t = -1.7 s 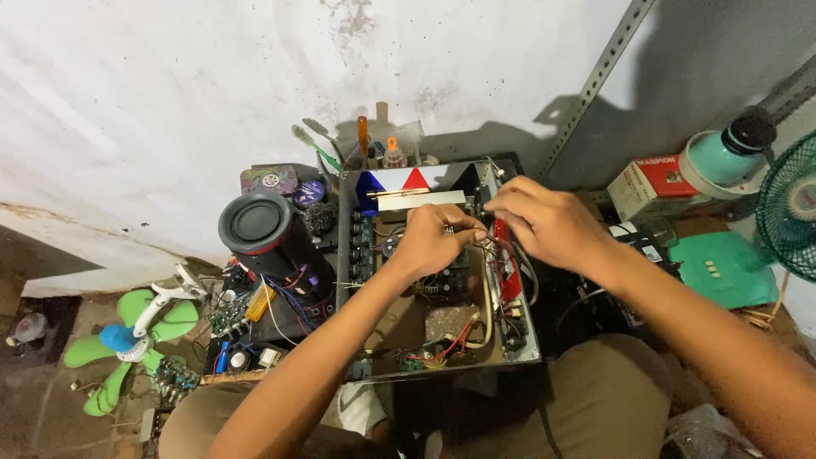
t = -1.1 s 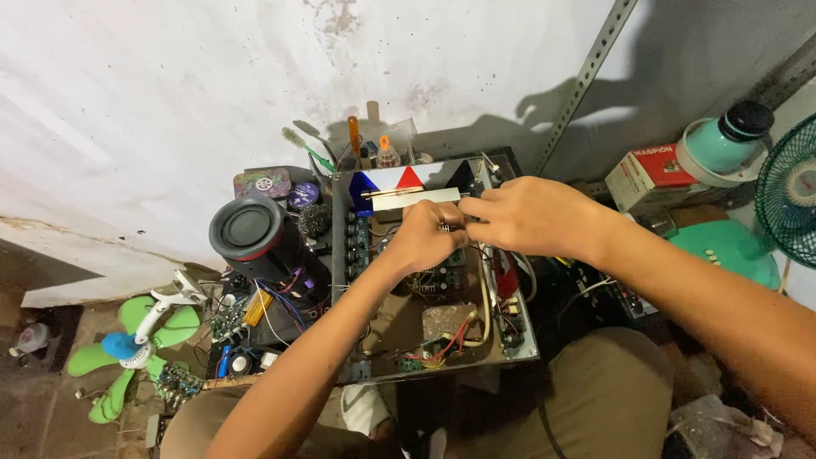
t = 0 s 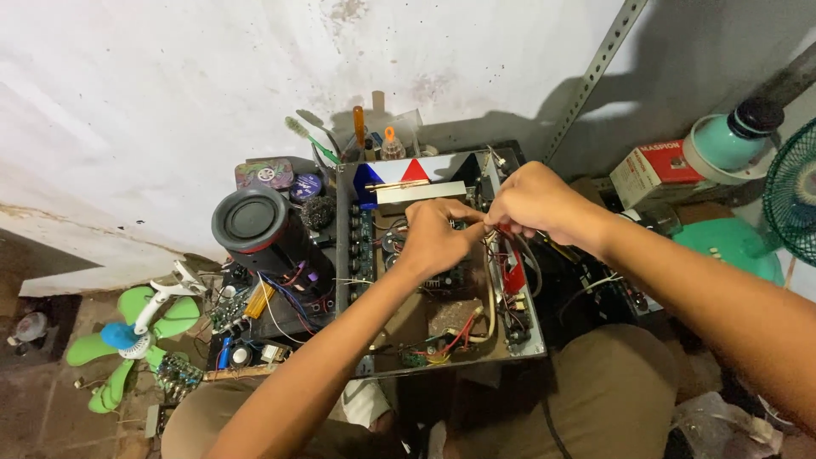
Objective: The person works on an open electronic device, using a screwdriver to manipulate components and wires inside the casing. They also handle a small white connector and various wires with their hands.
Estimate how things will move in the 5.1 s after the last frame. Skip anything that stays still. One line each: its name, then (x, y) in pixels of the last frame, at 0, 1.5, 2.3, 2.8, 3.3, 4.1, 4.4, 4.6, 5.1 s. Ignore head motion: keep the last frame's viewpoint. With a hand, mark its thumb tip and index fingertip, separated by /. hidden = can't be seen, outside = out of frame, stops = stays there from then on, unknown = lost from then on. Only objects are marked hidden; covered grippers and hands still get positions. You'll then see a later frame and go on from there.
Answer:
right hand: (487, 218)/(496, 221) (488, 216)/(511, 227) (489, 218)/(484, 219) (495, 203)/(488, 207) (494, 219)/(499, 219) (501, 205)/(496, 204) (500, 202)/(490, 211) (498, 206)/(494, 213) (488, 218)/(499, 225)

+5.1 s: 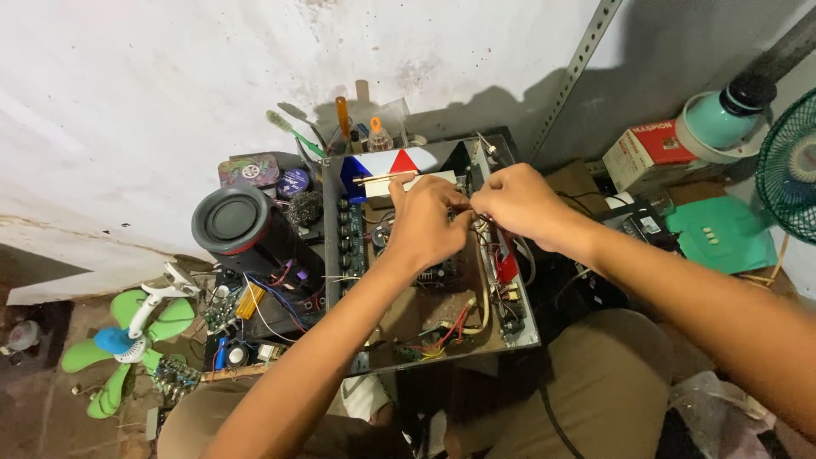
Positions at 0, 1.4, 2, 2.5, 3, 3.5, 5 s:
thin red and black wires: (479, 222) (497, 227) (498, 224) (482, 206) (493, 193) (493, 194) (487, 190)
left hand: (464, 215)/(467, 216) (481, 207)/(479, 226) (473, 208)/(472, 235) (470, 189)/(477, 199) (479, 180)/(489, 178) (485, 182)/(495, 181) (460, 155)/(476, 156)
right hand: (478, 208)/(490, 215) (515, 231)/(510, 231) (514, 223)/(506, 220) (494, 208)/(488, 204) (499, 207)/(502, 199) (496, 204)/(500, 195) (508, 192)/(506, 191)

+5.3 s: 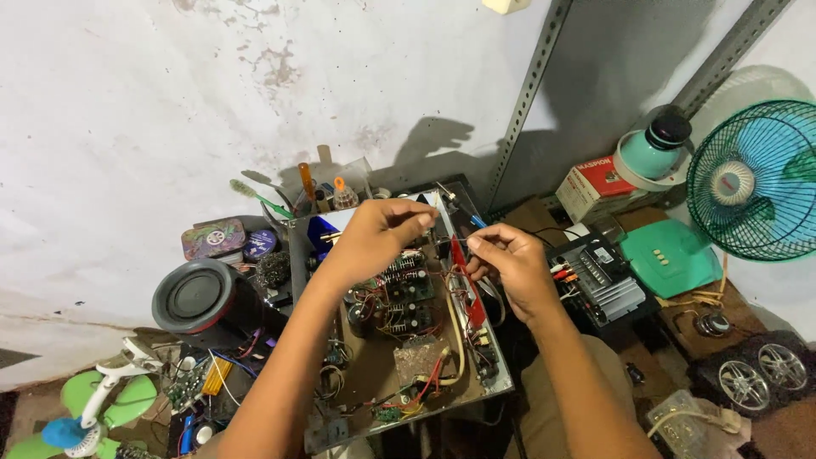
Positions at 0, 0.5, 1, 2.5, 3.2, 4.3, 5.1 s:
thin red and black wires: (453, 242) (469, 246) (463, 244) (464, 244) (463, 252) (453, 257) (453, 261)
left hand: (428, 214)/(440, 209) (470, 240)/(476, 233) (462, 245)/(467, 244) (463, 245)/(471, 244) (465, 253)/(464, 259) (466, 254)/(462, 258) (466, 253)/(469, 258)
right hand: (471, 240)/(469, 241) (477, 242)/(473, 242) (477, 244)/(471, 242) (480, 241)/(472, 238) (480, 252)/(492, 256) (487, 250)/(486, 252) (485, 257)/(486, 250)

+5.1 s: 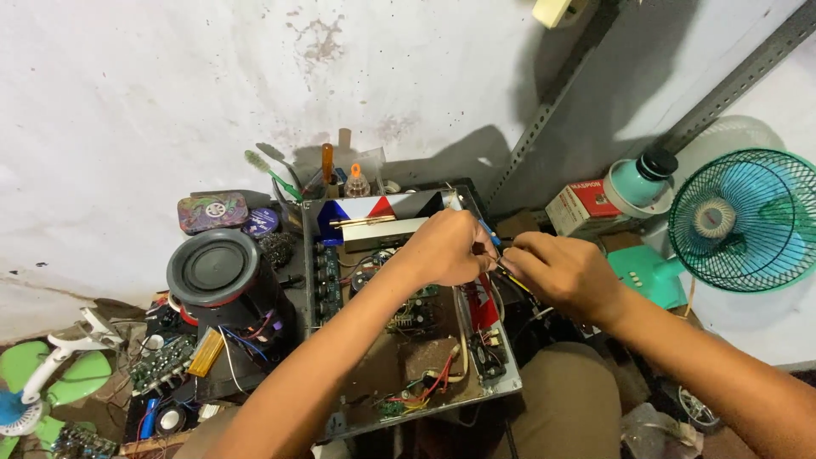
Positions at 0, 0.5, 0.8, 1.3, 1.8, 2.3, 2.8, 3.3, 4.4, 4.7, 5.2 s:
thin red and black wires: (495, 261) (492, 264) (494, 267) (495, 263) (494, 269) (505, 275) (451, 278) stops
black cable with white connectors: hidden hidden hidden hidden hidden hidden hidden (225, 397) (245, 390) (263, 379) (245, 419)
thin cream wire: hidden hidden hidden hidden hidden hidden (349, 323) (349, 323) (340, 350) (339, 358) (334, 353)
left hand: (490, 256)/(491, 261) (489, 257)/(484, 266) (491, 259)/(476, 265) (492, 259)/(481, 263) (494, 263)/(496, 263) (430, 294)/(449, 254) (189, 396)/(211, 404) (220, 409)/(222, 377) (241, 404)/(243, 387) (258, 385)/(262, 377) (235, 391)/(251, 393)
right hand: (511, 261)/(510, 255) (510, 269)/(508, 267) (501, 263)/(504, 270) (520, 263)/(514, 264) (503, 267)/(507, 270) (535, 271)/(536, 273) (535, 292)/(534, 287) (321, 352)/(309, 316) (317, 378)/(298, 366) (311, 387)/(292, 376) (312, 386)/(295, 374)

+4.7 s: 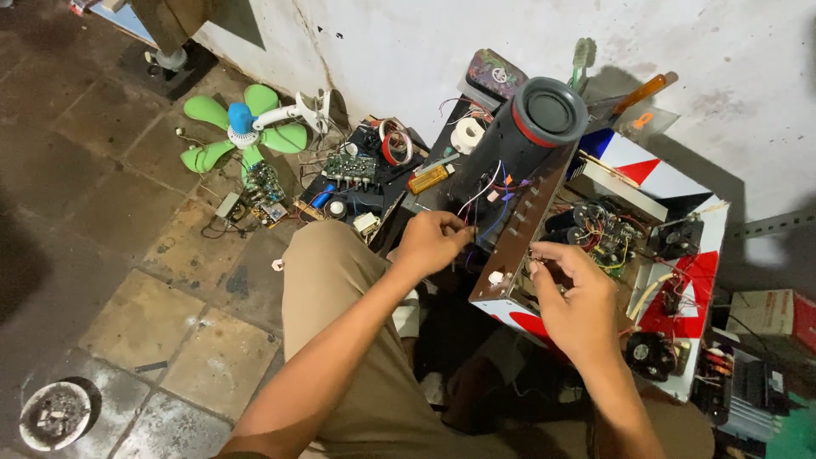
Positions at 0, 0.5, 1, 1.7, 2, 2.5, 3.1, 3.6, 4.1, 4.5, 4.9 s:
blue wire: (498, 219) (498, 219) (498, 219) (485, 237) (476, 238) (509, 190) stops
black cable with white connectors: (471, 232) (451, 249) (463, 226) (453, 238) (449, 243) (442, 252) (508, 230) (516, 240) (513, 250) (515, 250) (524, 254)
thin cream wire: (532, 264) (530, 257) (530, 258) (530, 252) (532, 254) (530, 254) (525, 237) (523, 241) (518, 246) stops
left hand: (469, 233)/(465, 231) (463, 224)/(465, 235) (463, 226)/(465, 215) (476, 233)/(489, 236) (469, 241)/(479, 244) (443, 265)/(428, 272) (516, 231)/(504, 250) (520, 220)/(522, 229) (513, 228)/(516, 237) (518, 232)/(519, 240) (527, 249)/(530, 243)
right hand: (538, 265)/(533, 245) (537, 265)/(534, 246) (535, 262)/(533, 246) (535, 259)/(533, 243) (545, 261)/(536, 244) (549, 261)/(539, 249) (546, 247)/(541, 234) (552, 245)/(545, 234) (545, 257)/(541, 234) stops

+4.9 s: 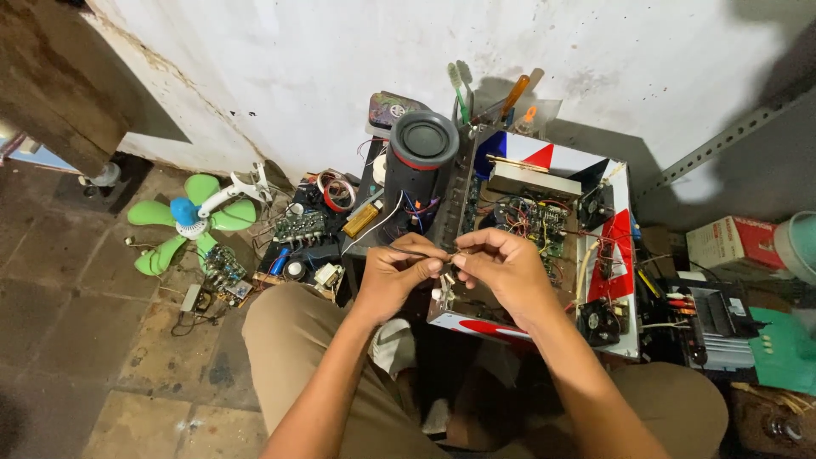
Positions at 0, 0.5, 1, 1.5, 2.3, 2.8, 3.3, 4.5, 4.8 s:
black cable with white connectors: (444, 266) (443, 265) (447, 260) (449, 245) (441, 251) (439, 254) (445, 252) stops
thin cream wire: (453, 260) (453, 260) (456, 265) (466, 264) stops
left hand: (442, 262)/(444, 256) (429, 267)/(435, 271) (444, 255)/(446, 257) (438, 243)/(447, 246) (432, 246)/(439, 241) (431, 250)/(440, 245) (436, 248)/(443, 240) stops
right hand: (458, 262)/(455, 244) (456, 265)/(453, 244) (462, 261)/(455, 241) (468, 242)/(461, 224) (484, 227)/(479, 219) (474, 230)/(469, 223) (463, 232)/(459, 226) (474, 242)/(468, 232) (477, 239)/(474, 230)

